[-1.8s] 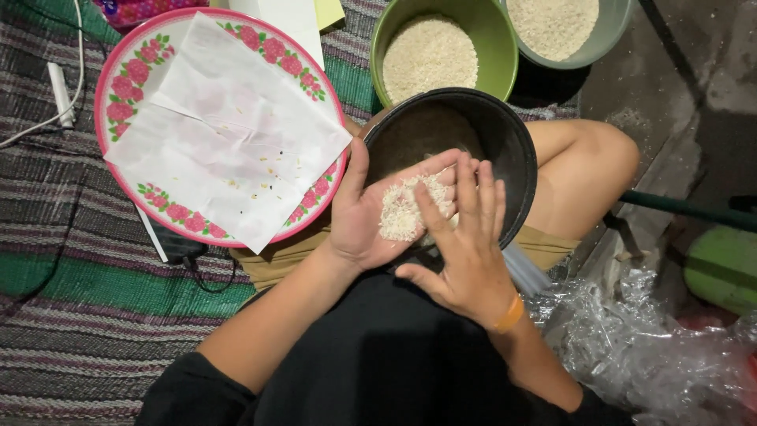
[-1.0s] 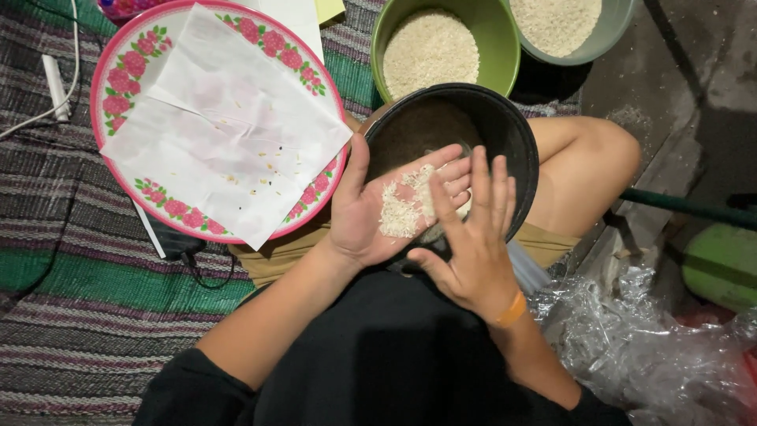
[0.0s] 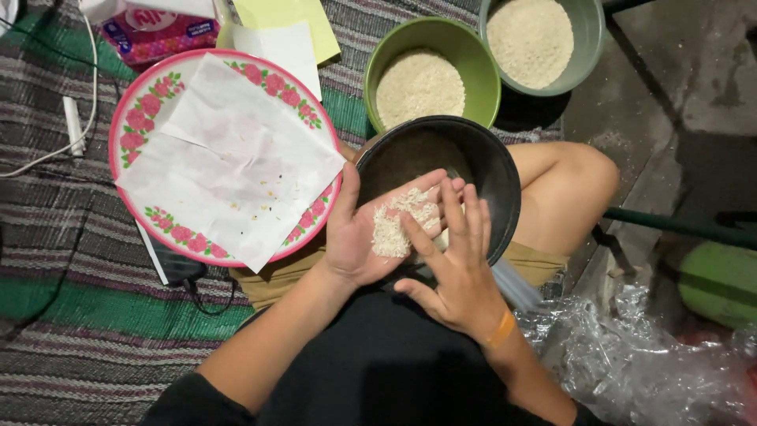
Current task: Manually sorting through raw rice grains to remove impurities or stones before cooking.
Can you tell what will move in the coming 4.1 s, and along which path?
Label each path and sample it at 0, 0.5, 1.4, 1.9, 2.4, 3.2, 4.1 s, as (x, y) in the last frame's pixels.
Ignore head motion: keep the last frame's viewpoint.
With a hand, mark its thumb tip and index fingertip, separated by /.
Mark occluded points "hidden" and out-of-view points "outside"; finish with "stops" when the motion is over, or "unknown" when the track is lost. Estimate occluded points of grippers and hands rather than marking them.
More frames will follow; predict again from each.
left hand: (346, 164)/(444, 175) (346, 162)/(444, 174) (358, 167)/(447, 180) (351, 168)/(448, 183) (353, 169)/(447, 184) (365, 175)/(404, 191) (365, 171)/(443, 172)
right hand: (393, 283)/(403, 216) (436, 264)/(451, 240) (429, 228)/(435, 220) (435, 232)/(441, 224) (445, 229)/(447, 221) (330, 224)/(338, 207) (408, 297)/(425, 234)

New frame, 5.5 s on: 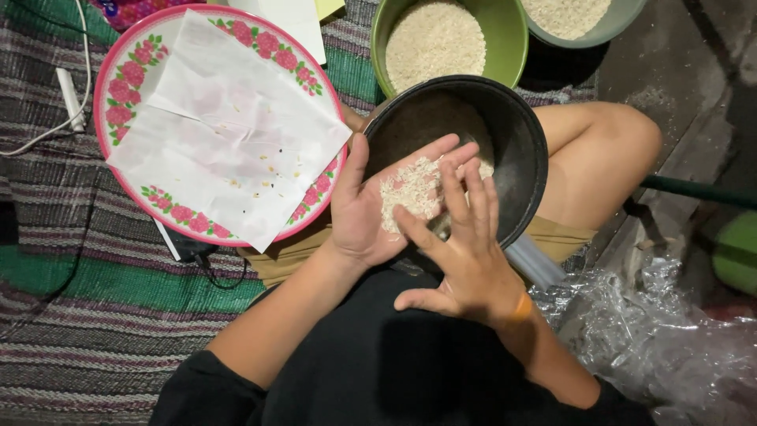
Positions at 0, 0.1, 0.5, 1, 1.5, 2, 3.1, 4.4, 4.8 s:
left hand: (354, 137)/(454, 141) (354, 137)/(455, 141) (352, 138)/(455, 143) (351, 134)/(454, 138) (354, 135)/(453, 144) (371, 136)/(444, 157) (361, 136)/(459, 144) (368, 138)/(457, 144) (370, 141)/(460, 148)
right hand: (395, 304)/(394, 209) (394, 290)/(402, 198) (396, 294)/(399, 206) (424, 243)/(430, 212) (415, 227)/(423, 216) (395, 205)/(406, 193) (394, 258)/(405, 193) (464, 214)/(471, 204) (454, 203)/(458, 187)

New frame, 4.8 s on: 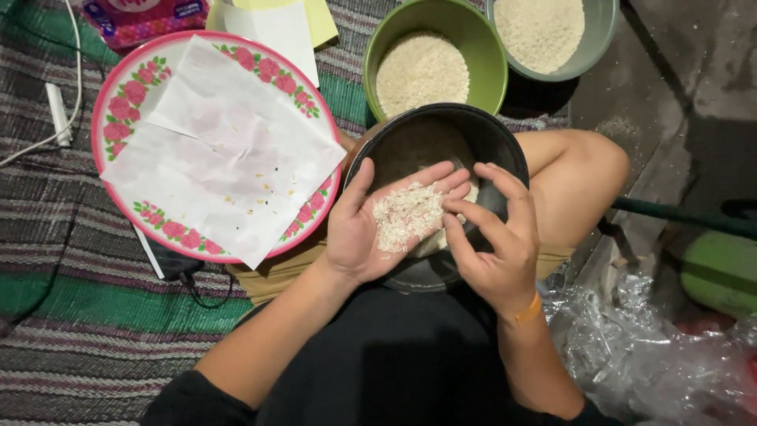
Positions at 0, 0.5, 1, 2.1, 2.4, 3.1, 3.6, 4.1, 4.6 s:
handful of white rice: (407, 215) (409, 215) (411, 215) (403, 218) (399, 213) (438, 174) (445, 58) hidden hidden
left hand: (366, 158)/(450, 167) (382, 173)/(451, 168) (390, 172)/(449, 172) (376, 172)/(444, 167) (368, 161)/(443, 158) (436, 122)/(501, 126) outside/(440, 9) outside/(461, 24) (486, 62)/(521, 11)
right hand: (446, 218)/(449, 202) (447, 211)/(453, 201) (454, 208)/(457, 204) (468, 215)/(459, 206) (401, 249)/(418, 182) (564, 194)/(551, 170) (562, 193)/(548, 173) (522, 203)/(537, 188) (452, 186)/(465, 146)

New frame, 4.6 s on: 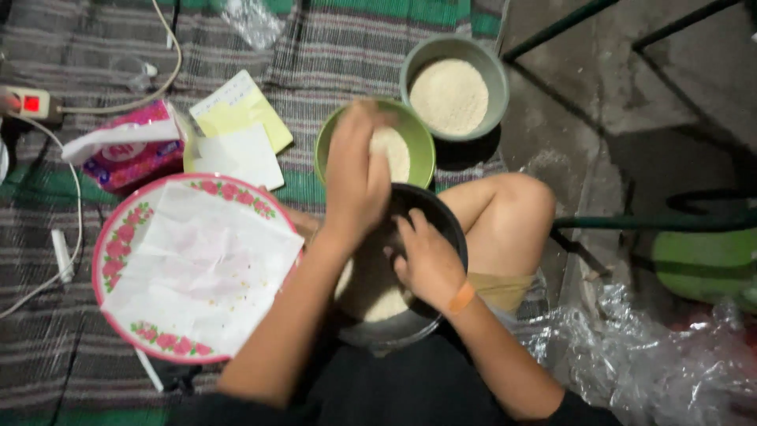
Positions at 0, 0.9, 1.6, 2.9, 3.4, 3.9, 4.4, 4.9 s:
small clear plastic cup: (398, 242) (398, 247) (392, 267) (421, 241) (426, 235) hidden hidden hidden
handful of white rice: hidden hidden (379, 267) (374, 273) (375, 270) (374, 268) (366, 261) (362, 256)
left hand: (380, 159)/(392, 121) (351, 245)/(366, 229) (361, 240)/(392, 233) (357, 245)/(396, 240) (359, 243)/(398, 236) (359, 240)/(398, 234) (350, 236)/(384, 227) (344, 233)/(377, 221)
right hand: (395, 253)/(396, 218) (403, 261)/(396, 238) (396, 290)/(397, 263) (421, 260)/(425, 225) (402, 265)/(404, 236) (405, 262)/(392, 237) (408, 276)/(411, 261) (404, 276)/(408, 261)

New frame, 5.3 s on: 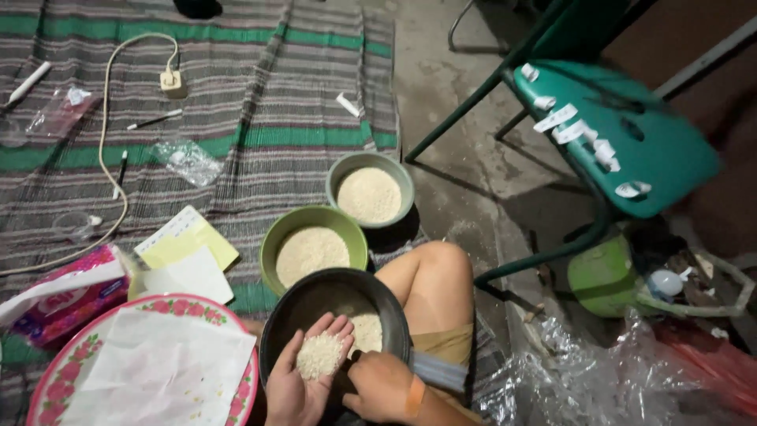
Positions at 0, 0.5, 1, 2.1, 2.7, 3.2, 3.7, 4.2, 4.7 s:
left hand: (298, 334)/(330, 318) (299, 334)/(330, 316) (311, 343)/(342, 327) (312, 342)/(344, 325) (304, 343)/(339, 323) (297, 344)/(332, 323) (291, 326)/(329, 302) (292, 328)/(332, 302) (282, 327)/(333, 304)
right hand: (347, 397)/(363, 384) (353, 374)/(352, 322) (369, 365)/(358, 317) (364, 370)/(353, 351) (371, 372)/(358, 340) (370, 360)/(359, 338) (367, 346)/(366, 331) (341, 369)/(341, 324) (332, 379)/(337, 329)

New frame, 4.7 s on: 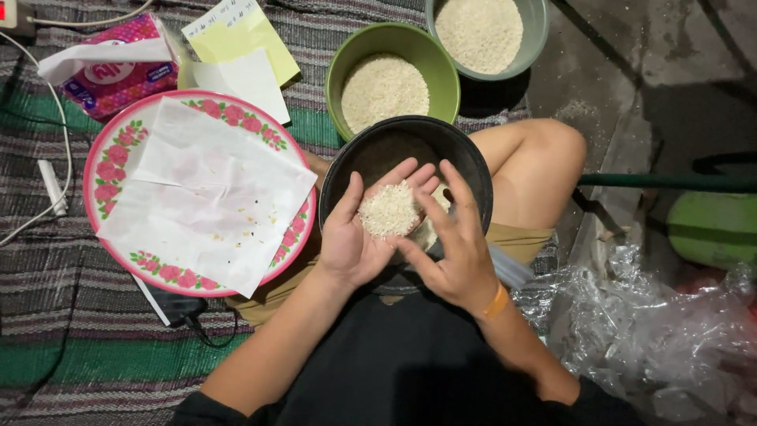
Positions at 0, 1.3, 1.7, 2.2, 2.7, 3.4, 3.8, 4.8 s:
left hand: (350, 170)/(411, 158) (355, 174)/(413, 165) (355, 170)/(413, 163) (358, 170)/(410, 163) (363, 175)/(409, 167) (365, 174)/(408, 163) (370, 181)/(409, 169) (369, 184)/(410, 159)
right hand: (396, 240)/(416, 190) (366, 282)/(371, 205) (396, 249)/(420, 175) (386, 254)/(404, 181) (392, 238)/(413, 167) (394, 255)/(415, 180) (403, 247)/(434, 170) (384, 274)/(403, 191)

